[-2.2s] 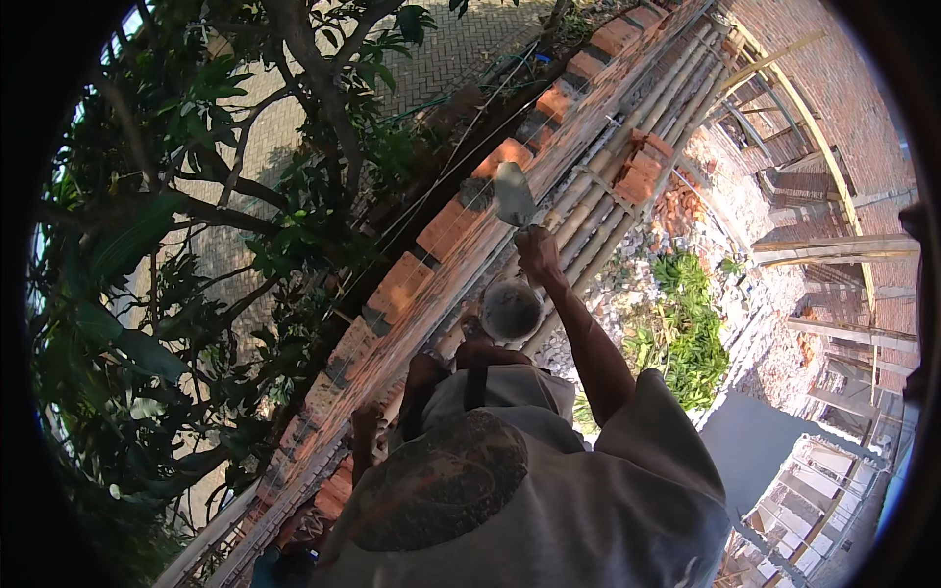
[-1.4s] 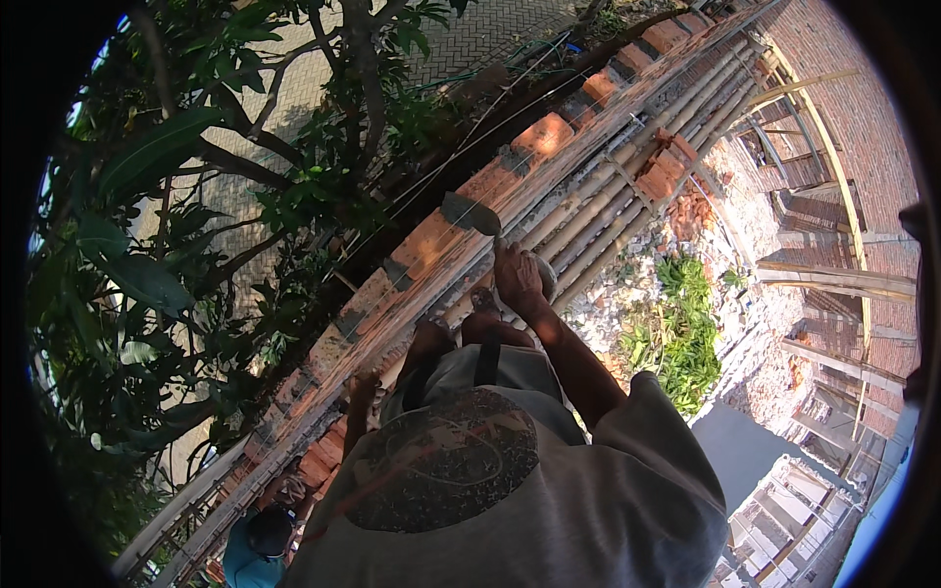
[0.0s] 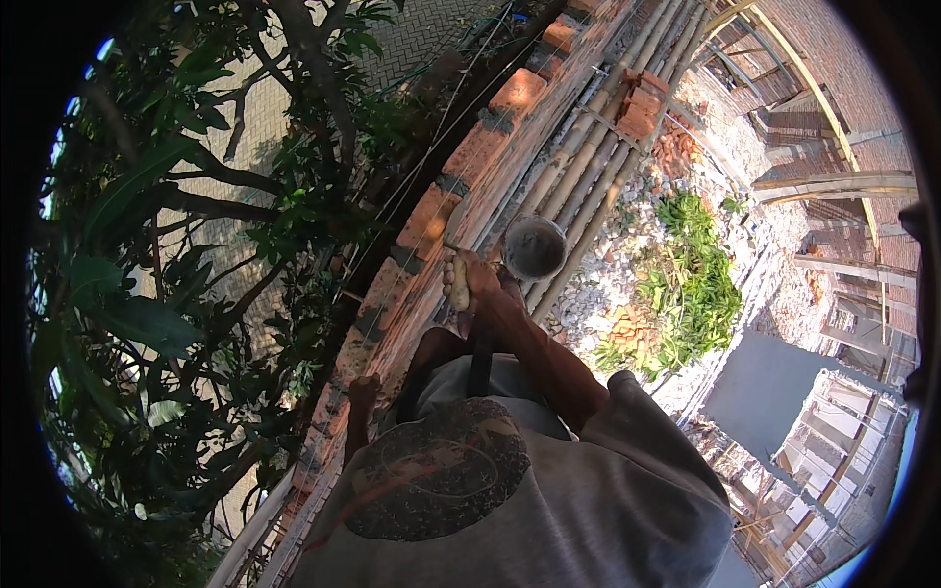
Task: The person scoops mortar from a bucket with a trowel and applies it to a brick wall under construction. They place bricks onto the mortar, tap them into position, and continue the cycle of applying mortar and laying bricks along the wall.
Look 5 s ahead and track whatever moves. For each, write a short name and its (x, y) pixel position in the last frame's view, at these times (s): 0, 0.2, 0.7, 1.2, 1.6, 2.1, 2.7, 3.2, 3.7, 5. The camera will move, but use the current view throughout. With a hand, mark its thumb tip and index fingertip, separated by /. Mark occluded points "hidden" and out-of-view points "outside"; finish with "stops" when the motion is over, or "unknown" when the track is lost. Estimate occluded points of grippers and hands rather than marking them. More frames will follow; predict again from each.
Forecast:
metal trowel with wooden handle: (453, 250) (468, 283) (555, 249) (536, 259) (533, 269) (542, 179) (558, 93) (571, 78) (549, 78) (538, 125)
left hand: (377, 372)/(377, 386) (376, 375)/(375, 386) (384, 422)/(387, 427) (390, 425)/(387, 438) (398, 407)/(392, 422) (403, 373)/(406, 375) (408, 378)/(410, 380) (405, 373)/(412, 374) (414, 367)/(414, 369) (413, 364)/(416, 373)
right hand: (461, 250)/(452, 258) (480, 291)/(475, 305) (563, 276)/(565, 271) (535, 276)/(538, 276) (550, 285)/(547, 282) (560, 213)/(558, 214) (581, 131)/(582, 122) (578, 112)/(584, 105) (566, 118)/(571, 108) (548, 119)/(533, 122)

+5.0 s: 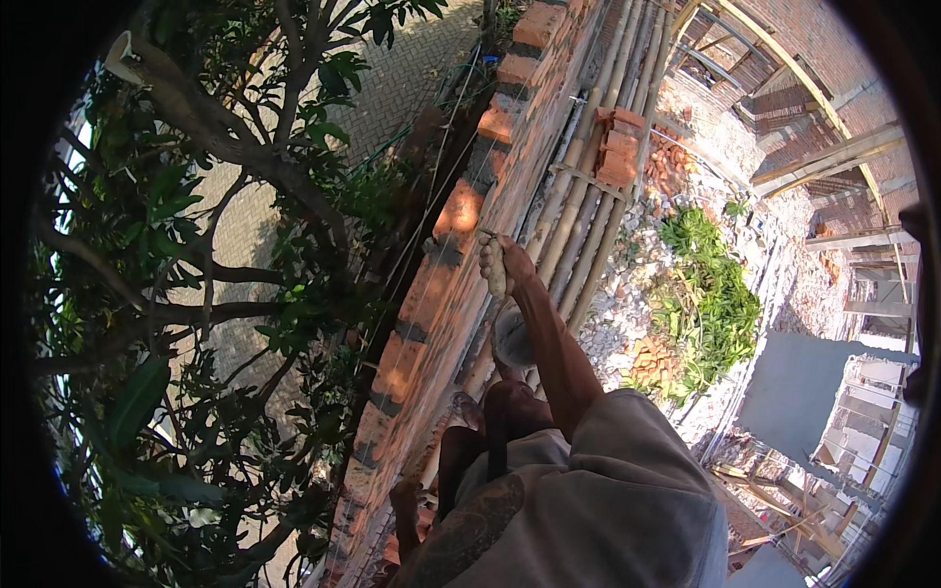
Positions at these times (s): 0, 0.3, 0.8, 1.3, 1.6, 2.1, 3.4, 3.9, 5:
metal trowel with wooden handle: (490, 243) (508, 267) (490, 300) (600, 309) (548, 348) (534, 354) (558, 300) (542, 307) (526, 317)
grey mortar bucket: (516, 337) (516, 337) (516, 337) (516, 337) (516, 337) (525, 336) (544, 308) (544, 310) (537, 313)
left hand: (412, 478)/(417, 484) (414, 472)/(418, 479) (412, 458)/(417, 457) (432, 415)/(429, 426) (475, 340)/(467, 344) (520, 298)/(510, 294) (543, 287)/(543, 283) (541, 287)/(542, 283) (534, 295)/(531, 288)
right hand: (500, 233)/(484, 241) (523, 256)/(509, 270) (507, 315)/(508, 322) (580, 364)/(597, 350) (558, 372)/(562, 365) (533, 382)/(536, 375) (548, 327)/(551, 326) (545, 331)/(548, 329) (537, 316)/(526, 323)

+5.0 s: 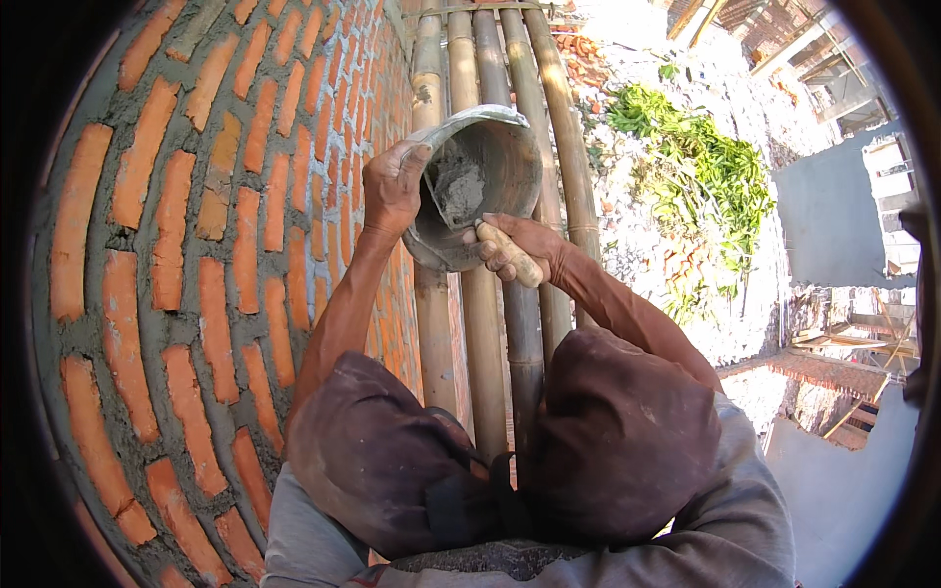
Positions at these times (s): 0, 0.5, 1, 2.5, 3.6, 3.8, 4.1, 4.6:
metal trowel with wooden handle: (459, 223) (490, 214) (484, 231) (474, 224) hidden hidden hidden hidden
grey mortar bucket: (469, 187) (481, 194) (472, 195) (458, 178) outside hidden hidden hidden
left hand: (430, 143)/(427, 146) (447, 143)/(447, 144) (442, 143)/(441, 144) (407, 124)/(413, 137) outside outside unknown
right hand: (485, 210)/(466, 238) (528, 232)/(539, 232) (506, 209)/(497, 239) (500, 230)/(511, 241) unknown

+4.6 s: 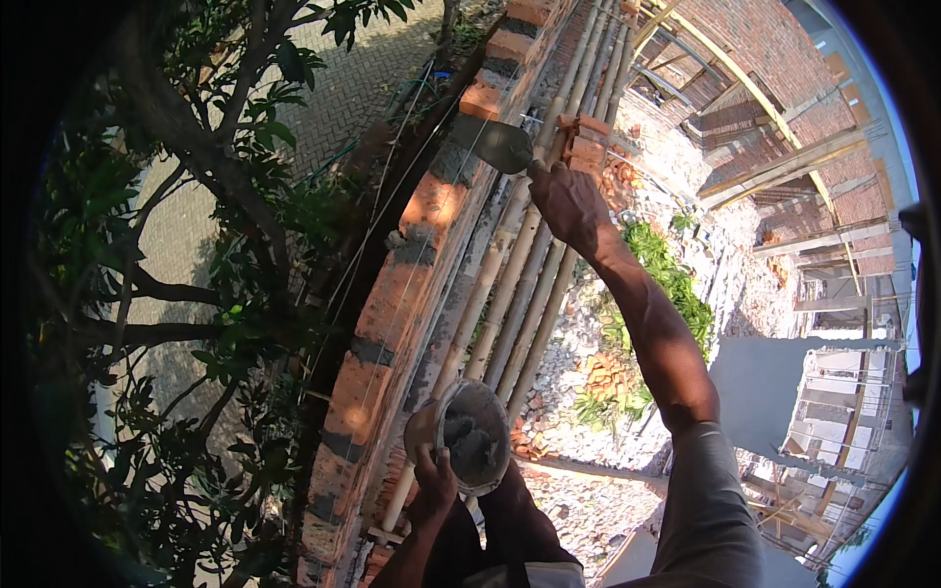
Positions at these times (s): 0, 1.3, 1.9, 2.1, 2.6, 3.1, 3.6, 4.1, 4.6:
metal trowel with wooden handle: (510, 151) (556, 399) (519, 437) (521, 412) (427, 276) (410, 317) (513, 375) (524, 442) (559, 432)
grey mortar bucket: (463, 437) (485, 424) (524, 409) (497, 392) (462, 441) (451, 458) (463, 436) (529, 433) (548, 434)
left hand: (444, 448)/(438, 448) (457, 418)/(454, 419) (460, 395)/(461, 394) (420, 384)/(430, 401) (403, 437)/(407, 455) (404, 455)/(404, 470) (406, 427)/(409, 447) (488, 428)/(477, 395) (517, 425)/(500, 386)
right hand: (545, 194)/(543, 184) (598, 421)/(596, 409) (557, 468)/(558, 464) (563, 453)/(566, 449) (436, 323)/(439, 337) (438, 327)/(417, 337) (547, 433)/(551, 414) (559, 472)/(562, 447) (588, 436)/(602, 411)

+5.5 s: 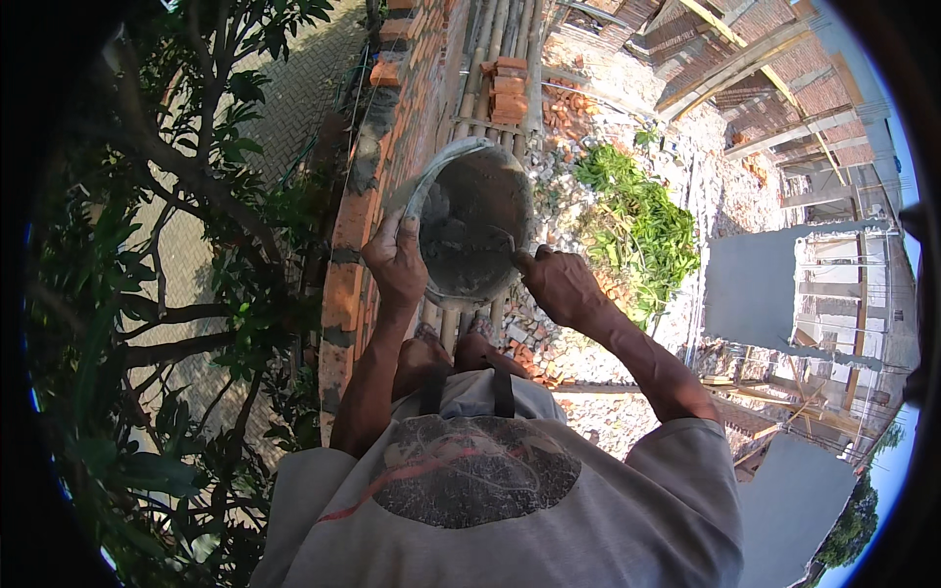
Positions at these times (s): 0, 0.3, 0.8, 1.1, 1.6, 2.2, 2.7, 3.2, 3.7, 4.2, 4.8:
metal trowel with wooden handle: (490, 240) (521, 228) (459, 281) (428, 253) (360, 239) (379, 239) (386, 155) (379, 164) (366, 221) (352, 247) (350, 237)
grey mortar bucket: (465, 220) (472, 233) (451, 243) (422, 285) (412, 338) (416, 341) (416, 342) (413, 347) (420, 342) (422, 347) (423, 350)
left hand: (409, 214)/(409, 205) (480, 247)/(468, 226) (400, 243)/(406, 240) (376, 293)/(386, 308) (375, 351)/(385, 360) (375, 350)/(384, 360) (376, 356)/(384, 365) (376, 362)/(383, 367) (381, 353)/(387, 355) (384, 358)/(382, 354) (386, 362)/(391, 365)
right hand: (540, 276)/(531, 258) (532, 265)/(532, 260) (489, 307)/(483, 301) (467, 286)/(469, 283) (366, 232)/(350, 244) (387, 259)/(391, 268) (414, 169)/(414, 164) (401, 175)/(408, 184) (387, 226)/(397, 232) (365, 233)/(364, 249) (372, 232)/(368, 244)

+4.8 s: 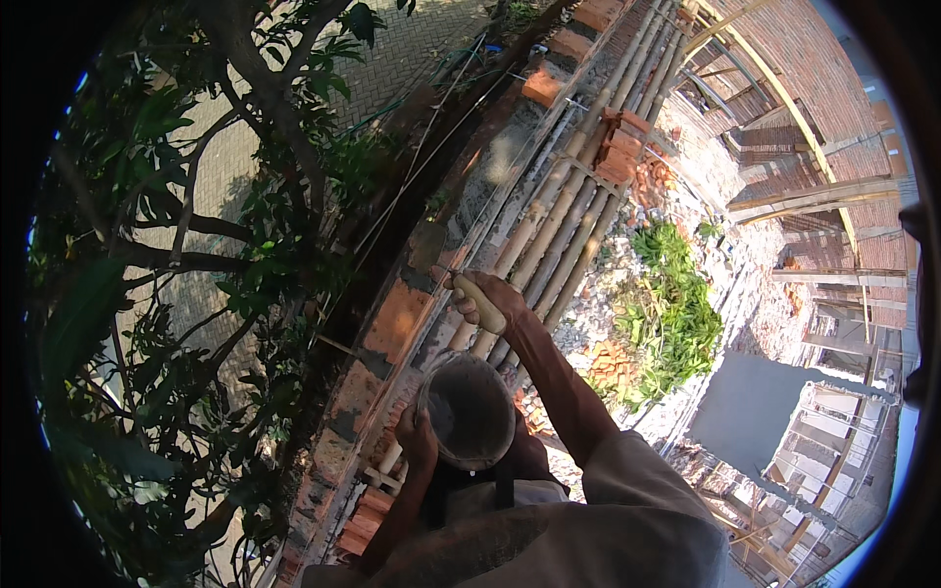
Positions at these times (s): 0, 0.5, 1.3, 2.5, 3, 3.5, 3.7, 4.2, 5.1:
metal trowel with wooden handle: (438, 265) (531, 190) (485, 353) (533, 405) (533, 264) (518, 213) (490, 221) (479, 236) (448, 202)
grey mortar bucket: (466, 410) (466, 406) (471, 369) (533, 372) (463, 390) (465, 390) (465, 397) (461, 397) (455, 403)
left hand: (422, 409)/(424, 411) (423, 411)/(427, 418) (426, 373)/(429, 377) (496, 348)/(487, 344) (418, 376)/(417, 391) (416, 383)/(415, 396) (421, 387)/(418, 400) (418, 388)/(420, 396) (411, 405)/(412, 395)
right hand: (466, 270)/(456, 283) (527, 194)/(530, 199) (511, 390)/(516, 379) (541, 454)/(536, 440) (492, 322)/(502, 320) (508, 245)/(509, 259) (482, 226)/(488, 240) (492, 275)/(498, 270) (490, 253)/(490, 229)

